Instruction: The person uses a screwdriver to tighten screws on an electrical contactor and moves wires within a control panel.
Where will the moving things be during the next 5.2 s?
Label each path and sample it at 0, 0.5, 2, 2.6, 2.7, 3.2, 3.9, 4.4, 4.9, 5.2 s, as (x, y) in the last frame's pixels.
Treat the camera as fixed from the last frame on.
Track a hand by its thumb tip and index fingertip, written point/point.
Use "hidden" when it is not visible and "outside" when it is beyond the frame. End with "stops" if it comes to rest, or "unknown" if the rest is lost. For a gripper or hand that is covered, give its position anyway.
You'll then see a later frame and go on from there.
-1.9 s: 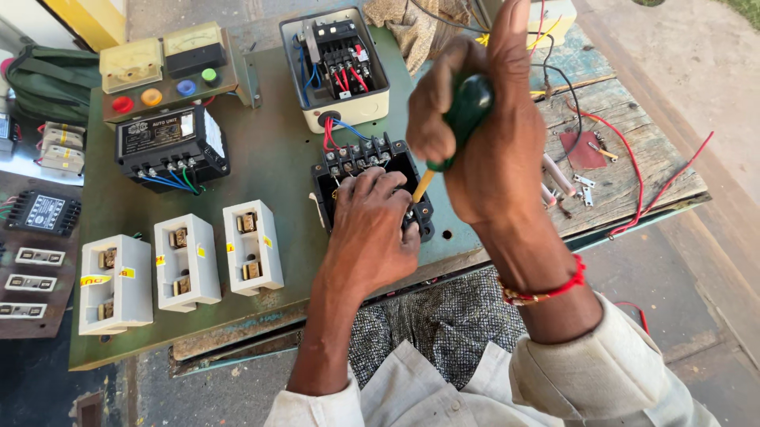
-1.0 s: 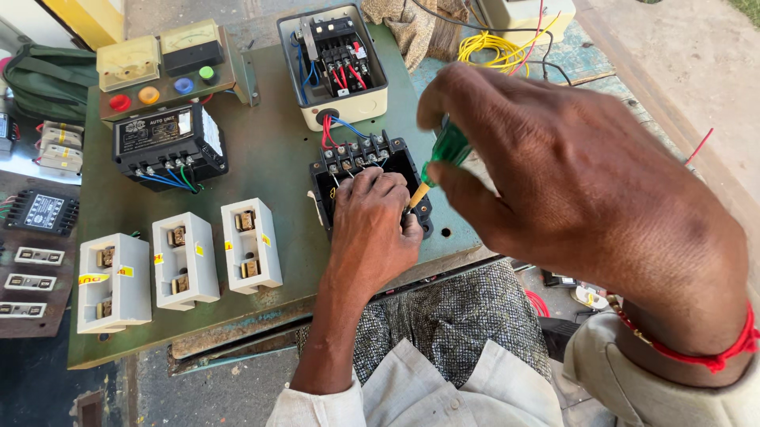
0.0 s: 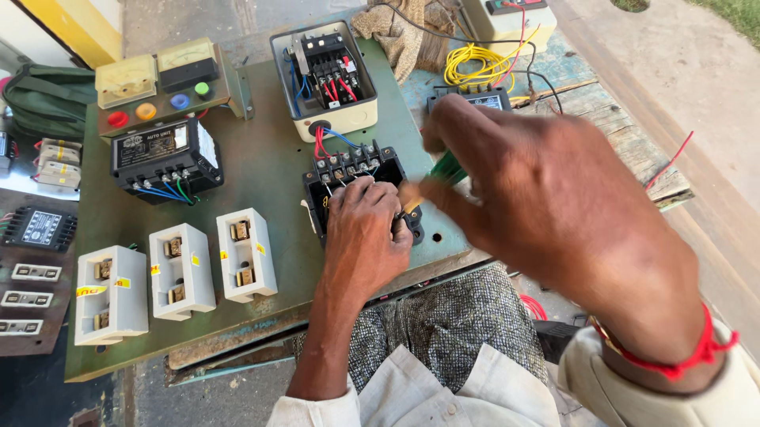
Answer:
green-handled screwdriver: (439, 176) (511, 146) (450, 204) (580, 173) (589, 156) (488, 123) (403, 146) (398, 143) (397, 152) (378, 153)
left hand: (399, 224)/(397, 211) (395, 217)/(397, 210) (426, 183)/(421, 171) (504, 185)/(510, 176) (494, 174)/(499, 171) (424, 193)/(428, 175) (400, 202)/(401, 194) (398, 206)/(398, 195) (397, 211)/(399, 190) (403, 195)/(383, 196)
right hand: (417, 200)/(442, 149) (504, 134)/(539, 100) (440, 208)/(435, 180) (557, 167)/(559, 152) (564, 148)/(562, 135) (541, 18)/(523, 36) (419, 59)/(383, 94) (406, 75)/(375, 111) (402, 65)/(387, 153) (400, 83)/(369, 129)

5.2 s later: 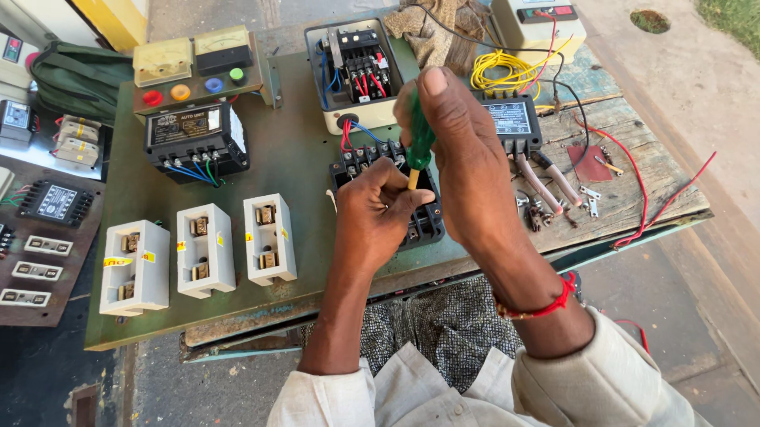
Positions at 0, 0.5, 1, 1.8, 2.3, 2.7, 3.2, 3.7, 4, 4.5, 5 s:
green-handled screwdriver: (419, 145) (424, 146) (441, 147) (417, 135) (429, 133) (405, 136) (424, 130) (424, 140) (426, 133) (438, 130) (441, 136)
left hand: (427, 192)/(408, 192) (430, 190)/(422, 187) (424, 194)/(429, 186) (422, 193)/(410, 192) (419, 198)/(426, 173) (412, 182)/(407, 179) (415, 194)/(415, 180) (422, 193)/(410, 182) (419, 197)/(416, 183) (405, 225)/(407, 205) (397, 230)/(402, 209)
right hand: (451, 78)/(411, 122) (458, 86)/(417, 137) (475, 64)/(432, 132) (452, 71)/(412, 127) (476, 65)/(421, 142) (387, 175)/(397, 162) (408, 179)/(405, 159) (401, 188)/(405, 161) (406, 182)/(407, 162) (411, 174)/(415, 153) (413, 178)/(416, 157)

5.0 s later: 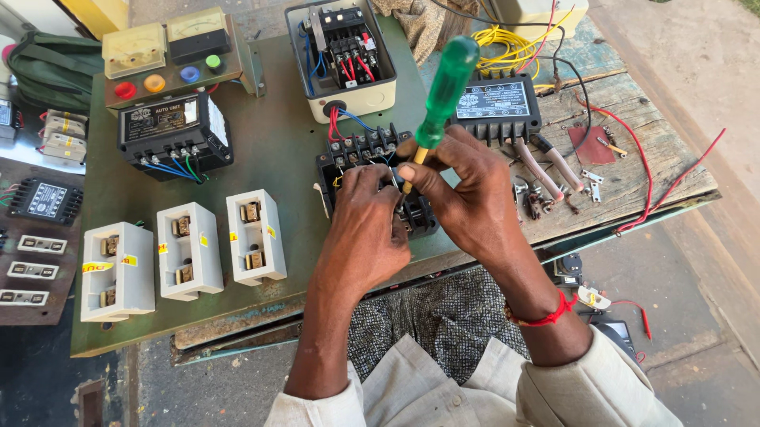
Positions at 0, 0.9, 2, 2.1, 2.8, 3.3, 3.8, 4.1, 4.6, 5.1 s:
green-handled screwdriver: (432, 125) (413, 123) (422, 124) (426, 123) (420, 214) (418, 220) (415, 230) (410, 235) (409, 238) (484, 241)
left hand: (389, 225)/(394, 203) (397, 219)/(394, 204) (401, 218)/(397, 205) (401, 220)/(397, 207) (389, 209)/(389, 188) (395, 214)/(393, 202) (399, 211)/(398, 209) (398, 213)/(397, 209) (399, 215)/(398, 212) (430, 202)/(431, 191)
right hand: (403, 172)/(406, 148) (401, 176)/(396, 159) (402, 177)/(404, 151) (405, 173)/(404, 157) (418, 241)/(442, 230) (408, 243)/(420, 214) (414, 244)/(413, 221) (420, 249)/(411, 225) (421, 250)/(410, 226) (463, 244)/(455, 221)

